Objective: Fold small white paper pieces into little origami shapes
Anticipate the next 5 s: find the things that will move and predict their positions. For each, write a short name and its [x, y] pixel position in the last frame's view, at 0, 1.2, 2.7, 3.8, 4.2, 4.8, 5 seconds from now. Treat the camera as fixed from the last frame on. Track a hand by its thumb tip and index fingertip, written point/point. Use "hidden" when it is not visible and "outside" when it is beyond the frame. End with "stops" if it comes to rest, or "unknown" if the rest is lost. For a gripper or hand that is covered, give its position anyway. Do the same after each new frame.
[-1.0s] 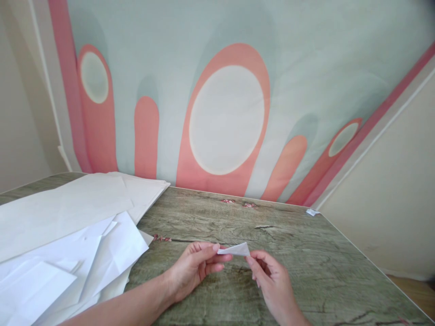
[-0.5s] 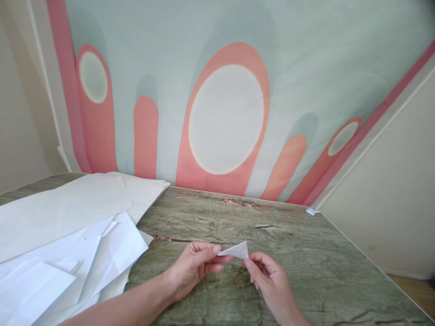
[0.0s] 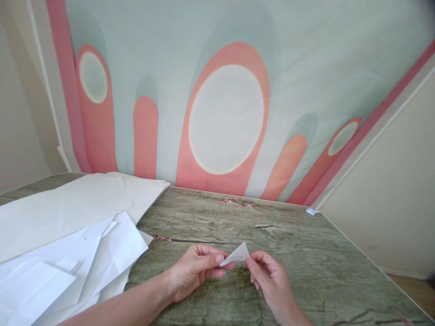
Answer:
small folded white paper: [238, 254] [238, 256] [240, 255] [243, 251] [243, 251] [240, 269] [242, 269]
left hand: [226, 259]/[230, 258] [234, 267]/[229, 279] [231, 266]/[227, 275] [231, 258]/[226, 265] [226, 255]/[225, 258] [222, 278]/[226, 263] [226, 273]/[223, 257]
right hand: [248, 260]/[249, 267] [253, 256]/[252, 264] [251, 257]/[248, 266] [253, 255]/[248, 263] [252, 256]/[247, 263] [250, 270]/[245, 277] [250, 270]/[244, 258]

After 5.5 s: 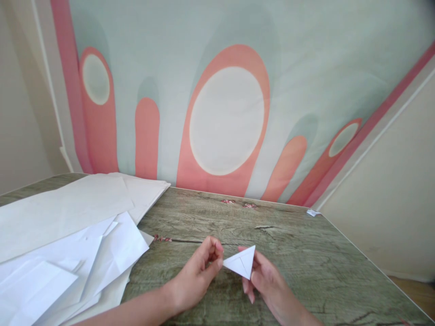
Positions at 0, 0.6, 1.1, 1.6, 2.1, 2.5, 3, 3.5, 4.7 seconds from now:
small folded white paper: [243, 263] [243, 262] [236, 271] [230, 282] [232, 278] [234, 278] [234, 277] [233, 277] [229, 284]
left hand: [227, 259]/[222, 260] [226, 265]/[228, 263] [230, 261]/[230, 277] [236, 274]/[239, 286] [237, 287]/[234, 271] [234, 291]/[230, 268] [235, 287]/[235, 285] [237, 285]/[233, 280] [218, 280]/[234, 272]
right hand: [254, 274]/[239, 252] [251, 256]/[250, 273] [245, 263]/[243, 280] [240, 272]/[235, 278] [239, 278]/[234, 268] [236, 280]/[231, 265] [235, 278]/[227, 266] [236, 278]/[227, 266] [243, 283]/[226, 271]

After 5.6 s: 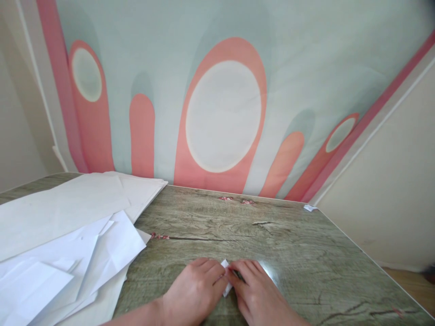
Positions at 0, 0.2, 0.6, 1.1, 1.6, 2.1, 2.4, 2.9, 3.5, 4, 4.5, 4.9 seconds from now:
left hand: [223, 291]/[225, 289] [226, 296]/[224, 295] [222, 299]/[224, 294] [223, 297]/[225, 293] [230, 300]/[230, 283] [232, 304]/[230, 279] [232, 305]/[231, 278] [231, 308]/[230, 281] [226, 295]/[228, 284] [225, 280]/[227, 284] [220, 278]/[224, 281] [221, 282]/[221, 285]
right hand: [237, 288]/[223, 278] [236, 288]/[223, 278] [239, 288]/[221, 275] [237, 285]/[219, 272] [246, 272]/[232, 253] [244, 280]/[227, 258] [245, 286]/[227, 262] [239, 311]/[233, 270] [242, 283]/[229, 269] [236, 279]/[229, 278] [235, 279]/[227, 278] [235, 282]/[228, 285]

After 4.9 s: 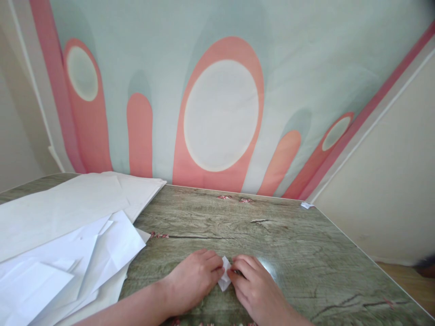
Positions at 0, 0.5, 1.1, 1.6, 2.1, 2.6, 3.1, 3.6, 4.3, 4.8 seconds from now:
left hand: [221, 279]/[220, 281] [217, 268]/[216, 276] [216, 272]/[212, 274] [214, 268]/[212, 274] [215, 265]/[212, 268] [216, 265]/[214, 266] [220, 269]/[222, 265] [222, 287]/[228, 276] [218, 285]/[227, 266] [218, 283]/[226, 267]
right hand: [233, 278]/[227, 281] [235, 268]/[233, 278] [233, 276]/[234, 279] [233, 267]/[236, 277] [236, 268]/[237, 275] [236, 268]/[237, 274] [234, 268]/[237, 275] [233, 267]/[238, 274] [244, 264]/[230, 260] [241, 276]/[229, 263]

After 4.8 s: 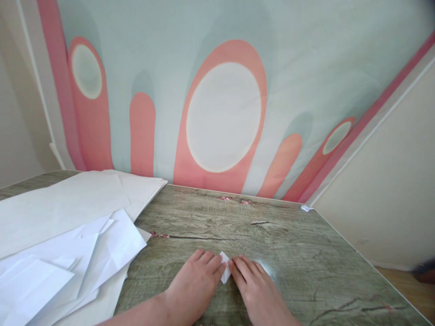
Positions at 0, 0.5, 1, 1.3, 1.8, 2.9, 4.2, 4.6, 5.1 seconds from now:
left hand: [218, 285]/[227, 268] [218, 285]/[226, 268] [214, 285]/[222, 265] [213, 281]/[215, 266] [211, 280]/[214, 264] [216, 288]/[229, 266] [218, 269]/[224, 259] [216, 271]/[225, 262] [230, 269]/[223, 264]
right hand: [241, 278]/[229, 264] [241, 277]/[229, 265] [242, 277]/[230, 266] [241, 279]/[229, 266] [243, 279]/[230, 267] [239, 273]/[229, 262] [229, 270]/[230, 266] [229, 271]/[230, 270] [226, 275]/[227, 274]

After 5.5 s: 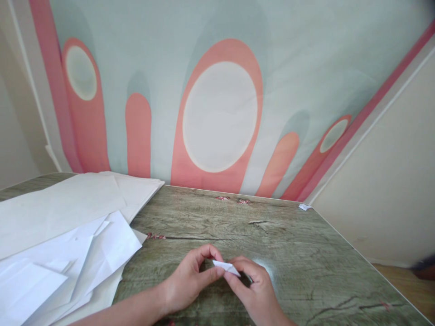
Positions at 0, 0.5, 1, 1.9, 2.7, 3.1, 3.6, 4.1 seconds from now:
left hand: [223, 269]/[221, 269] [220, 277]/[223, 279] [213, 273]/[217, 282] [215, 266]/[220, 267] [215, 264]/[223, 264] [212, 273]/[223, 268] [211, 277]/[222, 272] [216, 282]/[220, 275]
right hand: [227, 273]/[226, 280] [234, 279]/[230, 285] [232, 282]/[226, 284] [232, 265]/[233, 275] [229, 264]/[232, 269] [230, 262]/[231, 268] [231, 263]/[232, 269] [234, 283]/[226, 272]

